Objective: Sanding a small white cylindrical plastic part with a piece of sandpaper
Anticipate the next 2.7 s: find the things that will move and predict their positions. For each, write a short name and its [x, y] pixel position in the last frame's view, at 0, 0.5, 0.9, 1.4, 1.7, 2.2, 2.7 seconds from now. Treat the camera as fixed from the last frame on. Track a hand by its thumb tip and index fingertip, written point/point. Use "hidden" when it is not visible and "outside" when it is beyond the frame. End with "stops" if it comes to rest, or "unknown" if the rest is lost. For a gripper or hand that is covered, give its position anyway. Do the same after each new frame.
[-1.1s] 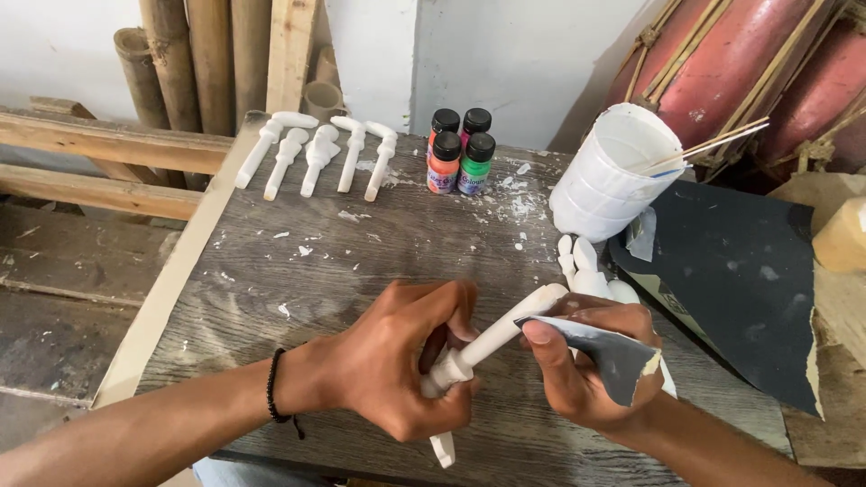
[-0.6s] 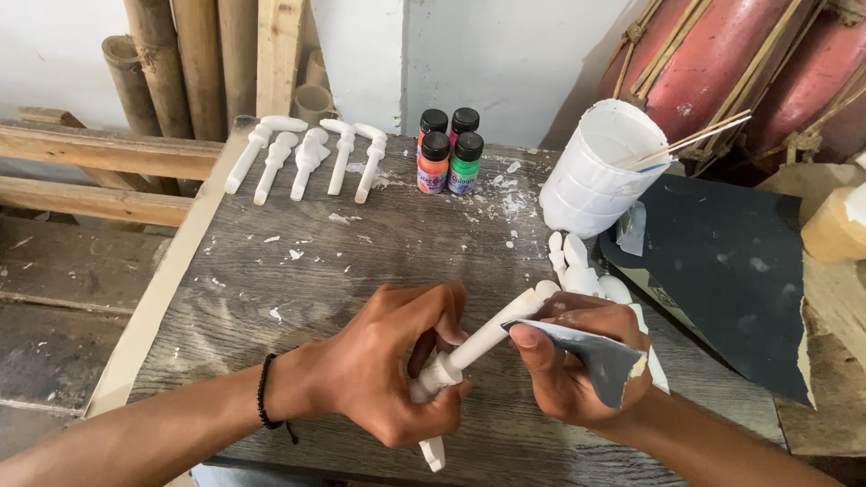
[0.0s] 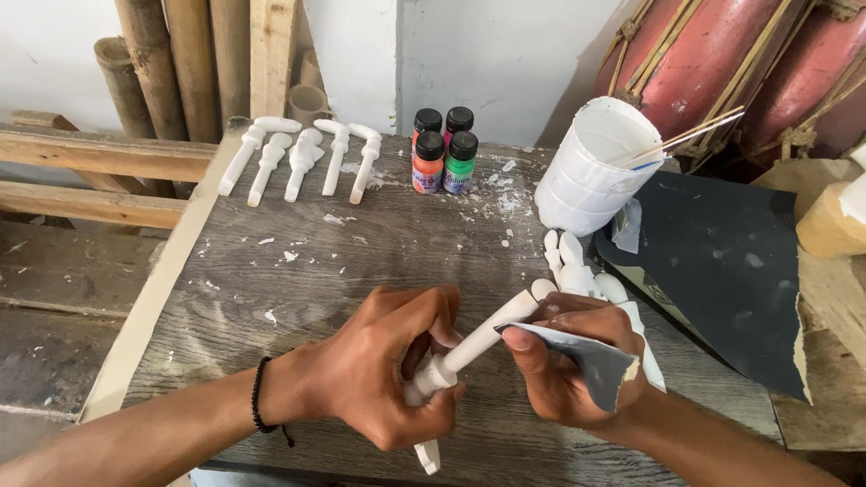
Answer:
white cylindrical plastic part: [445, 368] [445, 370] [445, 372] [445, 373] [446, 375] [439, 356] [446, 325]
small folded piece of gray sandpaper: [589, 358] [589, 362] [588, 366] [593, 369] [592, 370] [617, 353] [495, 276]
left hand: [451, 388]/[436, 344] [449, 388]/[436, 347] [450, 393]/[438, 349] [451, 393]/[438, 351] [450, 397]/[438, 352] [443, 376]/[434, 342] [464, 331]/[439, 301]
right hand: [515, 330]/[566, 355] [509, 332]/[565, 372] [514, 336]/[558, 360] [517, 341]/[552, 335] [512, 342]/[550, 362] [529, 325]/[533, 348] [506, 295]/[500, 212]

